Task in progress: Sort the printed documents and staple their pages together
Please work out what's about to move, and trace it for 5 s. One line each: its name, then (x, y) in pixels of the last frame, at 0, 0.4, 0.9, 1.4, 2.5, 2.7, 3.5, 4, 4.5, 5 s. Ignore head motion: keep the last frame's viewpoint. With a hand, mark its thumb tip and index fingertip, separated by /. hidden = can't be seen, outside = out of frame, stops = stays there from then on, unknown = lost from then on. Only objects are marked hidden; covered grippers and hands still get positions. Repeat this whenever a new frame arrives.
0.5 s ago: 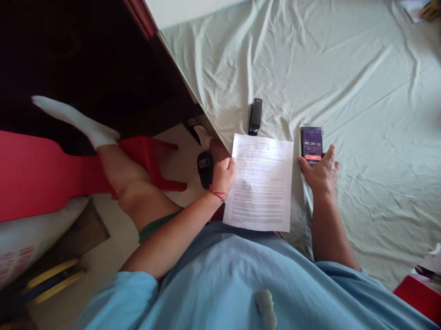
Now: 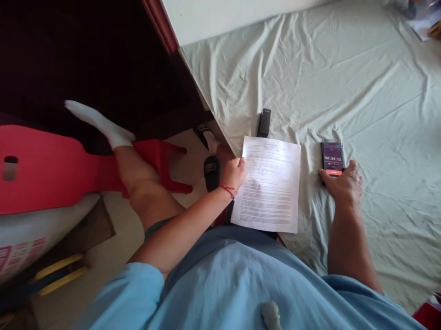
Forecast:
stack of printed documents: (267, 185) (271, 184) (276, 184) (278, 182) (275, 183) (274, 184) (273, 185) (266, 189) stops
black smartphone: (333, 160) (325, 153) (333, 161) stops
black stapler: (264, 123) (264, 123) (264, 123) (264, 123) (263, 126) (262, 133) (264, 123) stops
left hand: (243, 157)/(242, 169) (249, 155)/(246, 167) (254, 156)/(255, 167) (258, 162)/(256, 172) (259, 179)/(252, 184) (262, 178)/(252, 185) (258, 180)/(250, 189) (242, 193)/(238, 200) (242, 194)/(242, 195) (252, 202)/(253, 201)
right hand: (317, 169)/(348, 160) (314, 147)/(314, 138) (277, 135)/(275, 138) (276, 135)/(281, 141) (241, 102)/(245, 93) (239, 109)/(244, 100) (258, 83)/(259, 87) (292, 174)/(289, 173) (294, 179)/(291, 180) (292, 182)/(295, 174)

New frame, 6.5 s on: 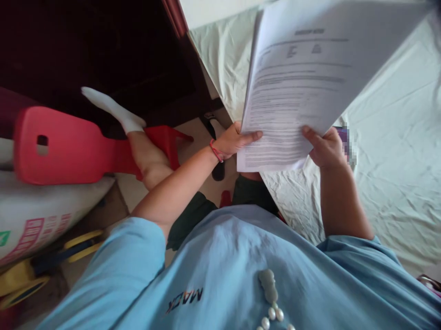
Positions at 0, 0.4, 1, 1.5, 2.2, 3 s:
stack of printed documents: (293, 96) (279, 139) (272, 161) (270, 164) (274, 166) (275, 169)
left hand: (260, 128)/(255, 125) (244, 155)/(249, 155) (245, 163)/(252, 165) (248, 155)/(252, 165) (255, 169)/(247, 173) (254, 170)/(246, 176)
right hand: (301, 131)/(297, 127) (287, 153)/(284, 155) (288, 164)/(287, 173) (292, 164)/(290, 168) (300, 162)/(298, 164) (301, 166)/(300, 168)

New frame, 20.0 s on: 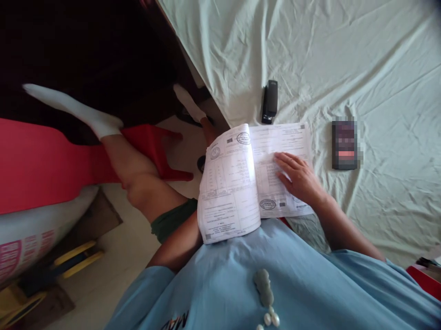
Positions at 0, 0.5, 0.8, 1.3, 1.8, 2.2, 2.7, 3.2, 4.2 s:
stack of printed documents: (255, 179) (260, 175) (273, 191) (276, 185) (275, 186) (276, 188) (277, 187) (280, 184) (283, 182)
right hand: (277, 173)/(269, 164) (206, 270)/(200, 241) (289, 185)/(284, 184) (285, 139)/(277, 137) (272, 140)/(264, 135) (251, 157)/(244, 155) (258, 143)/(250, 132) (267, 128)/(266, 137) (267, 126)/(272, 136)

